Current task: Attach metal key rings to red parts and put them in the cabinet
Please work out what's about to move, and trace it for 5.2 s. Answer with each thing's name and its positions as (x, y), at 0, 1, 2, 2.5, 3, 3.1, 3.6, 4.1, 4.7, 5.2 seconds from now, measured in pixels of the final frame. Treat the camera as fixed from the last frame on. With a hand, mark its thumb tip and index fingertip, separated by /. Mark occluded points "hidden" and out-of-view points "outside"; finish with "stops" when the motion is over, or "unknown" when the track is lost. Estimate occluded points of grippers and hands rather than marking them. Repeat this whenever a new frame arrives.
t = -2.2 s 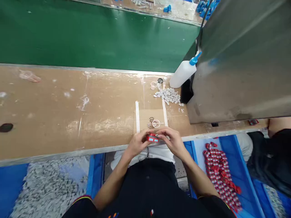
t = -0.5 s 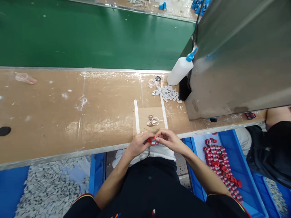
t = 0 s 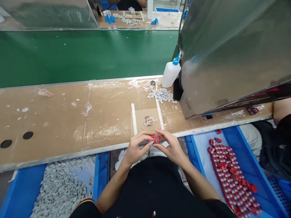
red toy car body: (155, 139) (170, 135) (229, 124) hidden hidden hidden hidden hidden hidden hidden
red toy car body: hidden hidden hidden hidden hidden (247, 105) (158, 143) (150, 135) stops
thin wooden glue stick: (154, 120) (154, 120) (154, 120) (154, 120) (154, 120) (154, 120) (154, 120) (154, 120) (154, 120) (155, 127)
left hand: (151, 142)/(154, 141) (168, 138)/(170, 132) (163, 146)/(165, 139) unknown
right hand: (153, 144)/(153, 130) (172, 139)/(172, 132) (230, 123)/(230, 127) (246, 80)/(247, 77) (246, 76)/(242, 79) (244, 95)/(239, 100) (160, 135)/(162, 142) (154, 120)/(153, 121) (156, 118)/(155, 120) (158, 124)/(156, 126)

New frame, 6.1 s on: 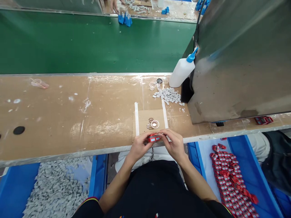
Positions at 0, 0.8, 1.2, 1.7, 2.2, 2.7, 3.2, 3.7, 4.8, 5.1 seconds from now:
red toy car body: (154, 137) (154, 138) (152, 138) (153, 139) (154, 139) (155, 142) (154, 144) (154, 145) (154, 146) (162, 146)
thin wooden glue stick: (157, 134) (160, 129) (158, 123) stops
small grey plastic insert: hidden hidden hidden (166, 102) (167, 117) (166, 131) (156, 139) hidden hidden hidden
left hand: (153, 141)/(156, 135) (154, 140)/(155, 135) (154, 141)/(154, 136) (154, 142)/(155, 137) (153, 142)/(155, 137) (153, 143)/(157, 133) (153, 144)/(156, 137) (153, 145)/(157, 137) (153, 147)/(157, 144) (157, 151)/(159, 147)
right hand: (160, 134)/(157, 135) (165, 128)/(162, 129) (158, 122)/(156, 119) (167, 104)/(164, 103) (168, 118)/(168, 120) (167, 131)/(165, 131) (156, 139)/(155, 138) (157, 140)/(158, 145) (156, 148)/(156, 142) (160, 152)/(161, 140)

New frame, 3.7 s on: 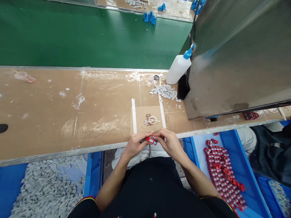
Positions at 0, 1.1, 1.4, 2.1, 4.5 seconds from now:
red toy car body: (151, 140) (152, 141) (159, 141) (166, 153) hidden
left hand: (151, 140)/(154, 133) (151, 142)/(154, 139) (155, 146)/(157, 142) (161, 155)/(163, 154) (164, 141)/(165, 140)
right hand: (154, 136)/(155, 141) (153, 143)/(153, 138) (157, 147)/(159, 135) (164, 159)/(166, 152) (239, 93)/(241, 85)

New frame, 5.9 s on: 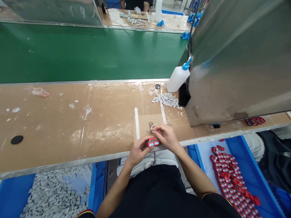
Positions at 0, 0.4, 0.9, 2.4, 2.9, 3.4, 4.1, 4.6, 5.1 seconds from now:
thin wooden glue stick: (156, 129) (155, 128) (158, 128) (157, 136) (158, 137) (159, 128) stops
small grey plastic insert: hidden hidden hidden hidden hidden hidden hidden (162, 109) (159, 143)
right hand: (153, 131)/(152, 132) (155, 127)/(152, 129) (158, 125)/(156, 129) (159, 136)/(156, 137) (159, 136)/(157, 138) (158, 129)/(157, 122) (167, 108)/(163, 109) (163, 110)/(162, 111) (160, 143)/(156, 141)

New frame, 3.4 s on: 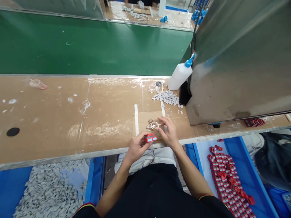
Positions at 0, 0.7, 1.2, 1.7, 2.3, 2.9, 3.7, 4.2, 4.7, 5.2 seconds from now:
red toy car body: (151, 138) (151, 139) (151, 139) (152, 143) (153, 145) (154, 148) (159, 144) (161, 148) stops
small grey plastic insert: hidden hidden (162, 106) (158, 140) (155, 142) hidden hidden hidden hidden hidden
left hand: (152, 141)/(153, 135) (152, 142)/(153, 137) (152, 143)/(154, 134) (152, 145)/(154, 136) (151, 147)/(155, 142) (151, 147)/(154, 144) (156, 150)/(157, 146) (157, 150)/(158, 152) (157, 152)/(159, 145) (160, 153)/(164, 145)
right hand: (158, 126)/(157, 119) (167, 105)/(163, 107) (163, 108)/(162, 109) (159, 140)/(155, 138) (155, 141)/(157, 146) (157, 146)/(157, 148) (157, 150)/(159, 135) (159, 153)/(159, 139) (161, 153)/(162, 143) (166, 152)/(163, 152)

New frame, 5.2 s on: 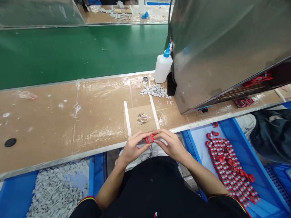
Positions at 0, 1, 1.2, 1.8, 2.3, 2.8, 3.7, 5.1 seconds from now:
red toy car body: (150, 139) (239, 102) hidden hidden hidden hidden hidden hidden
red toy car body: hidden hidden hidden hidden (224, 110) (147, 133) (144, 132) (145, 132)
thin wooden glue stick: (148, 117) (148, 117) (148, 117) (148, 117) (148, 117) (148, 117) (148, 117) (145, 126)
left hand: (151, 143)/(153, 135) (153, 137)/(153, 134) unknown
right hand: (155, 141)/(153, 141) (240, 102)/(236, 103) (242, 81)/(239, 78) unknown

